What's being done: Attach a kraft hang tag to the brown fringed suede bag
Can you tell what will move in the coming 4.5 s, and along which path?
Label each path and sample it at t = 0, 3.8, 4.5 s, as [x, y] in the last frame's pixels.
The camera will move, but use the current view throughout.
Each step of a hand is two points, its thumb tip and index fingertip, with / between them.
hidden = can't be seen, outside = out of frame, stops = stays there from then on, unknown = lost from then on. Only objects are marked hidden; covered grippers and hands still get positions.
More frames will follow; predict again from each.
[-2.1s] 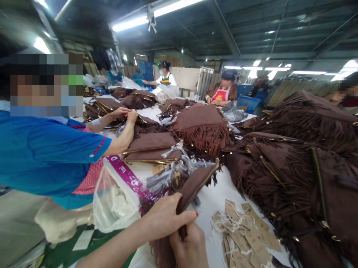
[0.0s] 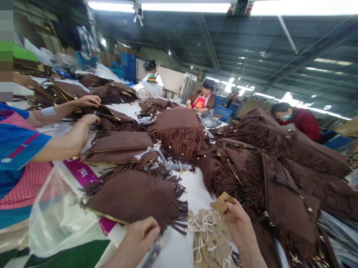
kraft hang tag with white string: [223, 203] [172, 259] hidden
left hand: [159, 231]/[157, 241] outside [172, 258]/[176, 249]
right hand: [228, 203]/[226, 200] [177, 254]/[176, 255] [174, 245]/[174, 245]

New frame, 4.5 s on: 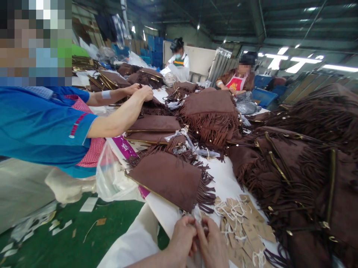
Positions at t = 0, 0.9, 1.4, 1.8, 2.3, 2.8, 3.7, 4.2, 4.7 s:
kraft hang tag with white string: hidden [196, 245] [190, 236] [189, 237] [190, 235] [192, 237] [192, 237] [190, 240] hidden
left hand: [198, 231]/[201, 225] [190, 220]/[189, 223] [189, 226]/[188, 224] [190, 230]/[188, 226] stops
right hand: [199, 221]/[199, 221] [191, 238]/[193, 239] [192, 218]/[191, 218] [195, 226]/[195, 219] [197, 225]/[196, 220] [199, 226]/[198, 222] [192, 221]/[193, 219] [183, 226]/[185, 226] [181, 227]/[178, 224]

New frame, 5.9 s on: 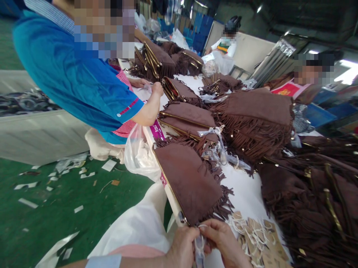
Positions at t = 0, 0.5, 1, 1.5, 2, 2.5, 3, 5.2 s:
right hand: [199, 225]/[200, 233] [199, 224]/[200, 235] [198, 224]/[202, 232] [199, 225]/[205, 232] [198, 225]/[202, 238] [198, 220]/[203, 228] [201, 223]/[201, 229] [190, 235]/[188, 244]

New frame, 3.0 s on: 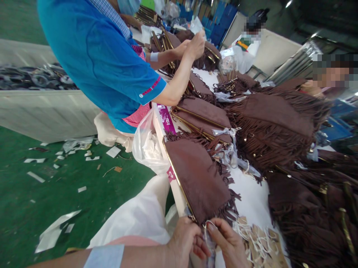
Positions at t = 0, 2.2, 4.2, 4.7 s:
left hand: [204, 232]/[209, 227] [189, 227]/[186, 230] [193, 222]/[191, 224] [199, 233]/[189, 232]
right hand: [209, 224]/[208, 229] [197, 234]/[193, 242] [197, 221]/[195, 232] [206, 221]/[195, 229]

